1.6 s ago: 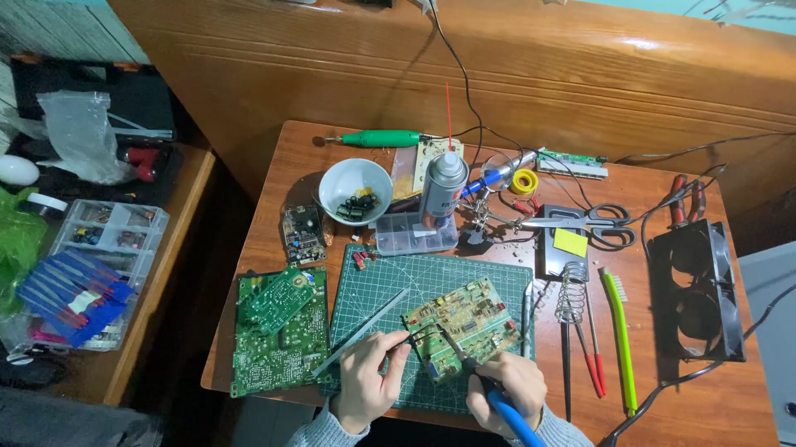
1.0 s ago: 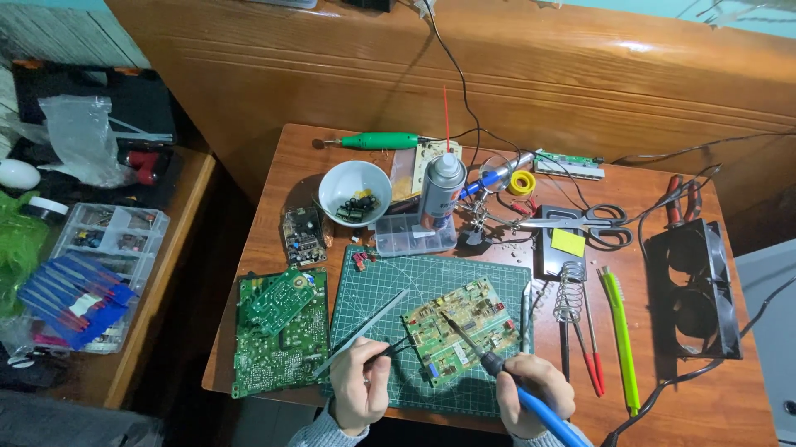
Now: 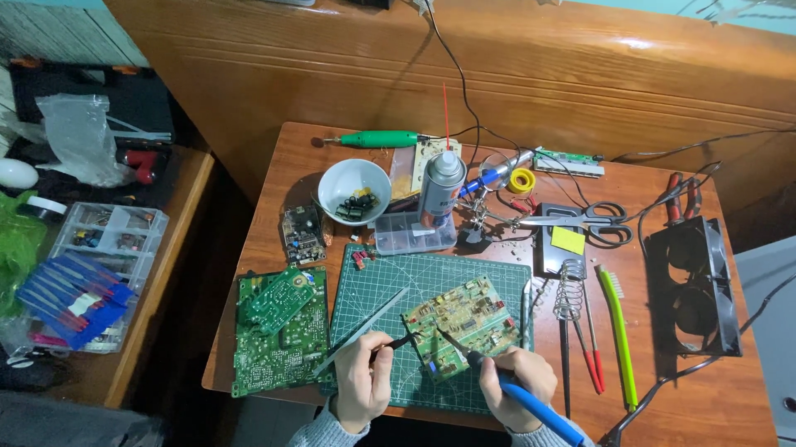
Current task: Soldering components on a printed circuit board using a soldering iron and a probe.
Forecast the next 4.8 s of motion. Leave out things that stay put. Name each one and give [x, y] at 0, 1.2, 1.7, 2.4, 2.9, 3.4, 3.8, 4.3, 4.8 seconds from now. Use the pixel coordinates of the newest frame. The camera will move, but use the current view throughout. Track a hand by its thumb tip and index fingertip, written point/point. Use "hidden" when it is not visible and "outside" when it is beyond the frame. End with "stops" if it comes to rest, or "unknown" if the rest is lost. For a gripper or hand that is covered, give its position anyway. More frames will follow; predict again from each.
blue-handled soldering iron: [506, 382] [500, 384] [499, 382] [501, 385] [503, 384] [521, 393] [516, 387] [507, 383] [528, 390]
left hand: [385, 349]/[391, 342] [389, 347]/[396, 342] [390, 347]/[397, 341] [391, 347]/[398, 342] [390, 347]/[398, 341] [393, 347]/[399, 342] [401, 346]/[400, 339] stops
right hand: [486, 357]/[495, 376] [480, 357]/[489, 378] [480, 356]/[485, 373] [482, 356]/[489, 375] [485, 356]/[490, 373] [506, 364]/[509, 379] [495, 357]/[499, 373] [484, 354]/[487, 367] [514, 365]/[516, 374]

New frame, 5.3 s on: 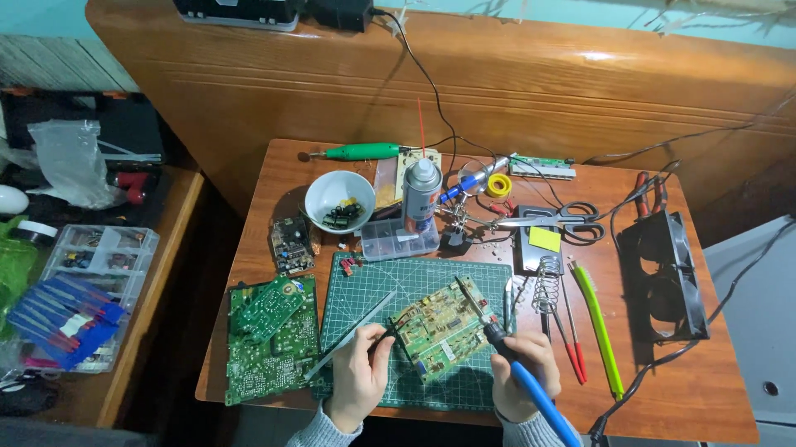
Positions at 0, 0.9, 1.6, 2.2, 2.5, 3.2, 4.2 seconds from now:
blue-handled soldering iron: [514, 361] [544, 361] [535, 361] [532, 363] [532, 361] [542, 359] [542, 361]
black tweezers: [377, 341] [374, 357] [375, 343] [391, 347] [397, 345] [412, 342] [400, 341]
left hand: [389, 340]/[384, 335] [376, 364]/[371, 374] [394, 339]/[388, 335] [409, 346]/[396, 347] [417, 352]/[402, 338] [442, 379]/[406, 342] [390, 347]/[401, 300]
right hand: [496, 356]/[507, 341] [538, 363]/[534, 343] [529, 358]/[522, 342] [527, 359]/[519, 347] [526, 355]/[519, 346] [537, 355]/[531, 343] [536, 356]/[534, 344]

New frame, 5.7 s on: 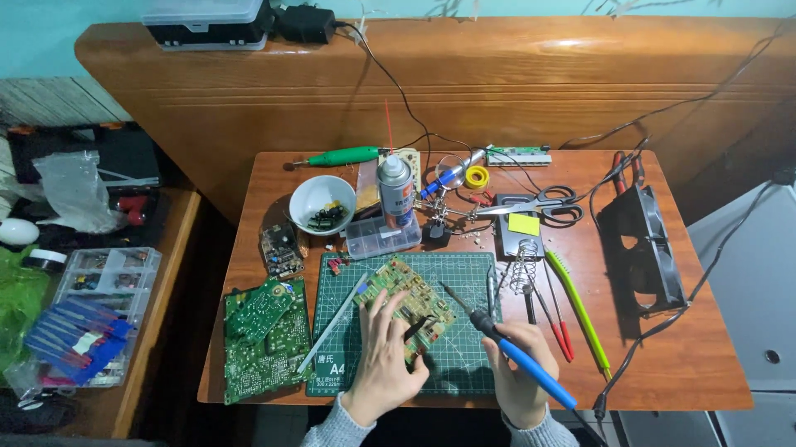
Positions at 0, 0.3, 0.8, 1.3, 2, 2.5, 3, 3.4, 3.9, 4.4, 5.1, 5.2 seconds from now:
blue-handled soldering iron: [505, 344] [497, 349] [490, 348] [487, 350] [489, 357] [486, 373] [474, 375] [470, 375] [478, 373] stops
black tweezers: [412, 330] [404, 326] [405, 328] [385, 329] [384, 327] [388, 342] [386, 338] [386, 338] [392, 344] stops
left hand: [416, 359]/[409, 338] [427, 353]/[401, 331] [419, 351]/[400, 334] [408, 346]/[381, 328] [401, 341]/[381, 328] [408, 351]/[388, 335] [404, 345]/[386, 332] [404, 344]/[381, 342] [408, 352]/[388, 336] stops
right hand: [485, 340]/[499, 325] [481, 343]/[491, 328] [472, 344]/[489, 331] [470, 347]/[480, 331] [477, 353]/[484, 343] [472, 359]/[474, 357] [459, 361]/[460, 362] [457, 362]/[457, 361] [463, 361]/[466, 358] stops

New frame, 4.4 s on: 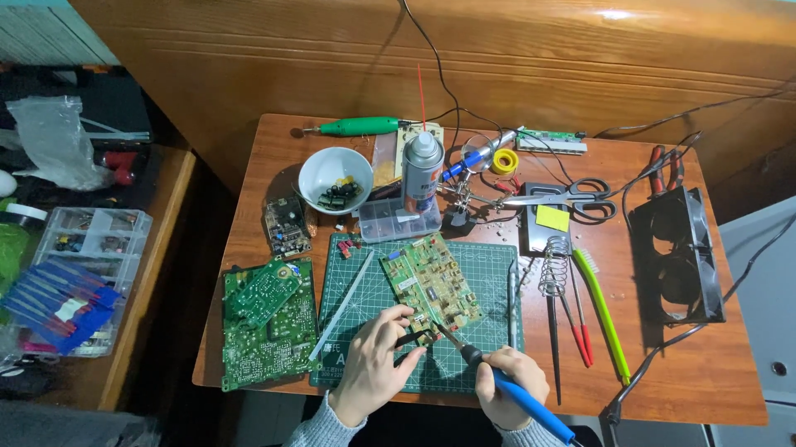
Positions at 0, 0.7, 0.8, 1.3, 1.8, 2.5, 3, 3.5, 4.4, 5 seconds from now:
blue-handled soldering iron: [500, 377] [500, 378] [500, 378] [500, 377] [501, 377] [495, 384] [497, 380] [499, 379] [499, 377] [522, 382]
right hand: [483, 361]/[485, 360] [484, 361]/[487, 360] [483, 361]/[486, 361] [483, 361]/[486, 362] [484, 361]/[487, 362] [479, 365]/[482, 366] [483, 362]/[483, 363] [484, 362]/[486, 364] [482, 359]/[487, 362] [510, 366]/[513, 358]

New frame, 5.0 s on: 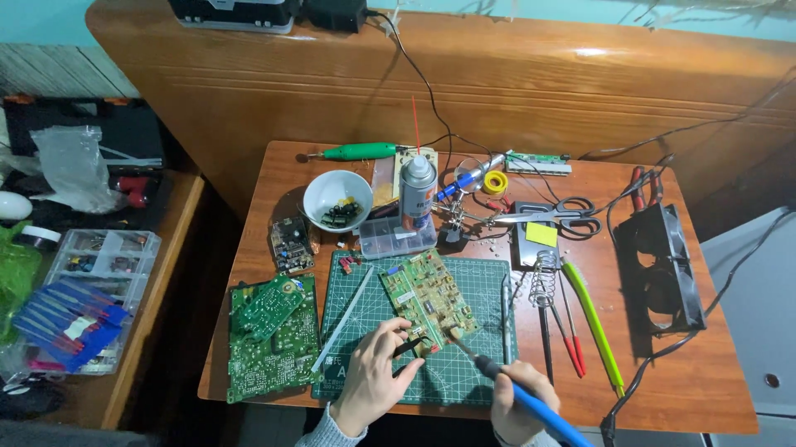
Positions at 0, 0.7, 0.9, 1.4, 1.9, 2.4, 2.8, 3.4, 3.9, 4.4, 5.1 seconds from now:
blue-handled soldering iron: [516, 390] [545, 392] [548, 369] [545, 330] [545, 313] [531, 311] stops
black tweezers: [405, 346] [401, 342] [402, 339] [419, 334] [421, 335] [418, 329] [402, 335] [375, 346] stops
long translucent glue stick: [343, 318] [343, 318] [343, 318] [343, 318] [343, 318] [343, 318] [343, 318] [350, 311] [421, 381] [409, 370] [391, 383]
silver craft knife: [506, 319] [506, 319] [506, 319] [506, 319] [506, 319] [506, 319] [505, 322] [490, 320] [493, 335] [482, 347] [486, 414]
left hand: [422, 361]/[404, 335] [418, 361]/[404, 331] [421, 357]/[401, 338] [433, 354]/[409, 340] [439, 357]/[412, 339] [428, 345]/[406, 340] [390, 348]/[374, 360] [355, 318]/[354, 306] [418, 389]/[422, 379] [421, 374]/[418, 367] [433, 373]/[430, 375]
right hand: [504, 374]/[507, 367] [530, 381]/[534, 368] [534, 356]/[540, 345] [533, 325]/[542, 309] [534, 320]/[546, 298] [504, 347]/[515, 339] [493, 339]/[505, 321] [486, 333]/[500, 332] [494, 341]/[498, 335] [481, 365]/[472, 352] [476, 400]/[470, 389]

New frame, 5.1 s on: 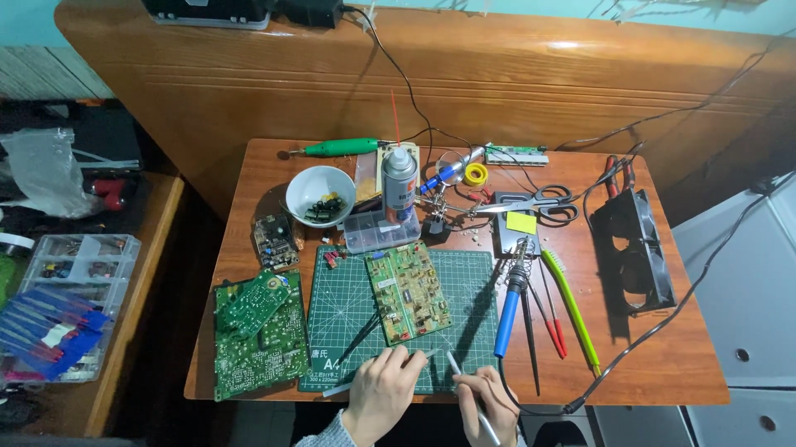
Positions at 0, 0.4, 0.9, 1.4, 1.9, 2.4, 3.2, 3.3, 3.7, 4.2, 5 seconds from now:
silver craft knife: [473, 399] [458, 401] [458, 402] [462, 403] [461, 402] [460, 400] [461, 400] [461, 400] [459, 402] [451, 398] [458, 393]
left hand: [420, 361]/[417, 363] [426, 358]/[415, 368] [429, 362]/[422, 365] [428, 361]/[422, 365] [429, 360]/[424, 361] [429, 361]/[427, 358] [428, 357]/[421, 372] [428, 358]/[421, 373] [427, 359]/[418, 378] [426, 359]/[416, 381] [434, 361]/[431, 363]
right hand: [462, 385]/[456, 374] [444, 382]/[450, 394] [447, 387]/[459, 409] [451, 388]/[463, 409] [448, 388]/[456, 399] [448, 387]/[457, 401] [450, 386]/[460, 404] [449, 386]/[460, 404] [448, 386]/[454, 398] [445, 382]/[450, 398] [451, 379]/[455, 382]

